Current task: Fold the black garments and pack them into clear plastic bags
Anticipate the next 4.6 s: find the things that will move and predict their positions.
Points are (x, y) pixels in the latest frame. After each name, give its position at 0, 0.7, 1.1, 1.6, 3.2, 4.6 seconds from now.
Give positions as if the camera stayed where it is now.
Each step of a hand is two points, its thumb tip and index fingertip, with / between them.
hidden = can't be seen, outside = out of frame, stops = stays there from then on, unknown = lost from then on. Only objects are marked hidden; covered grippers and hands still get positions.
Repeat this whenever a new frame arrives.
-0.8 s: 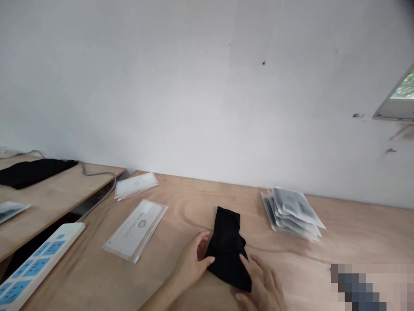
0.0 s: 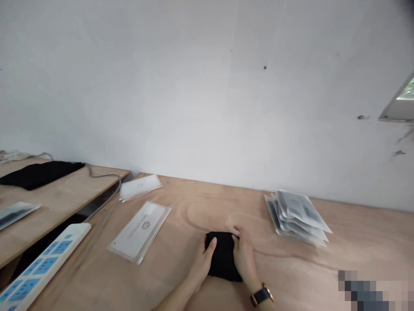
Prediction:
black garment: (223, 256) (224, 249) (235, 246) (237, 247) (219, 249) hidden
clear plastic bag: (140, 231) (140, 231) (140, 231) (138, 229) (203, 248) (207, 233)
left hand: (213, 237)/(215, 232) (214, 227)/(208, 230) (180, 224)/(179, 221) (156, 231)/(156, 234) (214, 245)/(214, 251) (203, 234)/(204, 218)
right hand: (236, 235)/(233, 227) (242, 233)/(232, 230) (239, 234)/(238, 233) (239, 239)/(240, 232) (212, 238)/(210, 241) (220, 238)/(222, 223)

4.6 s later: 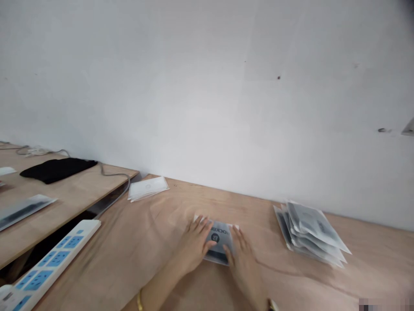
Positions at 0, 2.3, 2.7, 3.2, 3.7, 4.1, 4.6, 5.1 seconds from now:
black garment: hidden hidden hidden hidden (226, 235) (224, 249) (223, 257) (230, 213)
clear plastic bag: (217, 241) (301, 238) (232, 284) (201, 274) (207, 255) (148, 259) (143, 253) (143, 253)
left hand: (211, 241)/(212, 225) (199, 236)/(202, 230) (215, 253)/(218, 262) (189, 232)/(189, 244) (196, 241)/(188, 224) (149, 235)/(150, 219) (205, 224)/(201, 221) (186, 225)/(193, 224)
right hand: (228, 248)/(230, 232) (275, 243)/(266, 239) (213, 242)/(215, 250) (239, 266)/(240, 275) (222, 238)/(217, 233) (233, 233)/(233, 235) (256, 252)/(258, 253) (277, 245)/(270, 240)

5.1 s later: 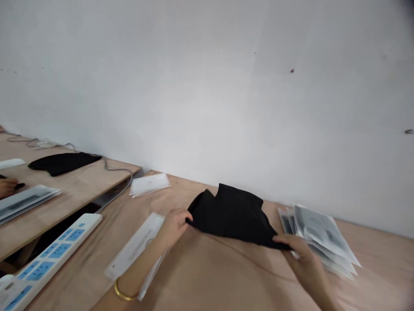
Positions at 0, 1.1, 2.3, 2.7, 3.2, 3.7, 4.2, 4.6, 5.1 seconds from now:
black garment: (233, 216) (223, 232) (223, 232) (223, 232) (223, 232) (223, 232) hidden hidden hidden
clear plastic bag: (323, 232) (250, 301) (209, 276) (144, 249) stops
black garment: hidden hidden (228, 264) (225, 290) (213, 294) (241, 207) (232, 231) (229, 232) (229, 232)
clear plastic bag: hidden (322, 239) (322, 239) (322, 239) (322, 239) (322, 239) (322, 239) (324, 244) outside
left hand: (186, 223)/(193, 224) (226, 268)/(226, 271) (187, 260)/(185, 247) (137, 236)/(144, 225) (197, 255)/(194, 250) (193, 206)/(196, 207) (185, 235)/(194, 235) (189, 249)/(197, 245) (229, 270)/(232, 280)
right hand: (281, 250)/(274, 244) (229, 256)/(226, 261) (233, 248)/(232, 248) (234, 259)/(233, 260) (271, 304)/(268, 302) (293, 231)/(287, 225) (283, 263)/(280, 256) (301, 244)/(292, 242) (227, 255)/(227, 266)

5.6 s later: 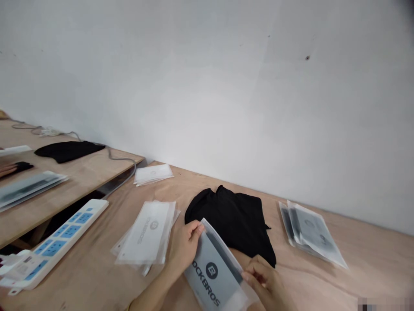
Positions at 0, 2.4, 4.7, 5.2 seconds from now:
clear plastic bag: (215, 272) (139, 220) stops
black garment: (223, 257) (253, 209) (236, 211) (236, 211)
clear plastic bag: (315, 232) (315, 232) (211, 265) (216, 253)
black garment: hidden hidden (219, 250) (241, 251)
left hand: (201, 224)/(201, 236) (203, 176)/(204, 179) (199, 219)/(194, 232) (201, 242)/(199, 229)
right hand: (243, 271)/(250, 288) (297, 202)/(296, 199) (246, 266)/(244, 273) (240, 241)/(236, 232)

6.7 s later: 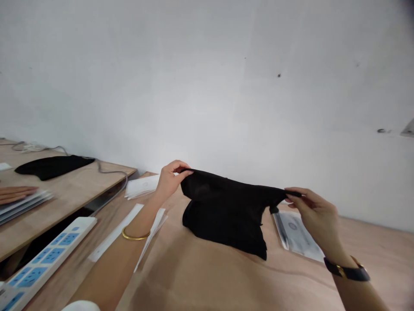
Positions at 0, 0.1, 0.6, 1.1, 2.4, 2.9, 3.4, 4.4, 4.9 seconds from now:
black garment: (230, 192) (228, 192) (221, 216) stops
clear plastic bag: (298, 235) (298, 235) (296, 233) (284, 277) (201, 280) (210, 259) (126, 236) stops
black garment: hidden hidden hidden hidden (212, 268) (231, 259) (229, 284) (235, 181) (226, 216)
left hand: (192, 171)/(190, 170) (191, 188)/(192, 187) (190, 238)/(197, 223) (212, 256)/(215, 250) (198, 225)/(198, 238) (192, 250)/(188, 242) (120, 218)/(119, 212) (194, 166)/(194, 164) (189, 227)/(202, 216)
right hand: (289, 194)/(286, 189) (282, 211)/(276, 204) (286, 245)/(279, 236) (249, 270)/(246, 275) (233, 274)/(230, 278) (230, 249)/(230, 252) (239, 259)/(241, 263) (291, 186)/(288, 182) (257, 250)/(252, 235)

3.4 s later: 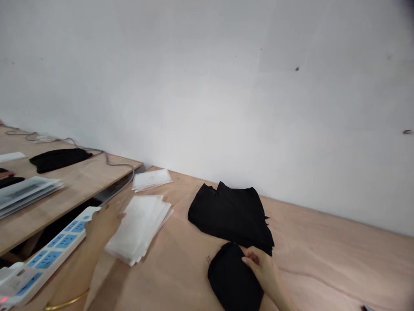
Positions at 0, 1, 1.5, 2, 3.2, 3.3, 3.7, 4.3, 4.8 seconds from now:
black garment: (234, 278) (246, 178) (232, 212) (234, 204) (224, 273) (222, 275) (220, 268) (224, 263) (225, 270)
left hand: (128, 209)/(127, 204) (204, 161)/(204, 159) (195, 221)/(207, 211) (204, 211)/(208, 207) (204, 260)/(208, 243) (202, 244)/(203, 231) (212, 223)/(211, 218) (215, 228)/(214, 223) (206, 229)/(218, 232)
right hand: (244, 255)/(246, 260) (306, 186)/(302, 182) (263, 248)/(258, 232) (268, 232)/(266, 226) (252, 279)/(246, 262) (246, 268)/(242, 250) (246, 246)/(240, 236) (261, 238)/(258, 232) (274, 257)/(257, 251)

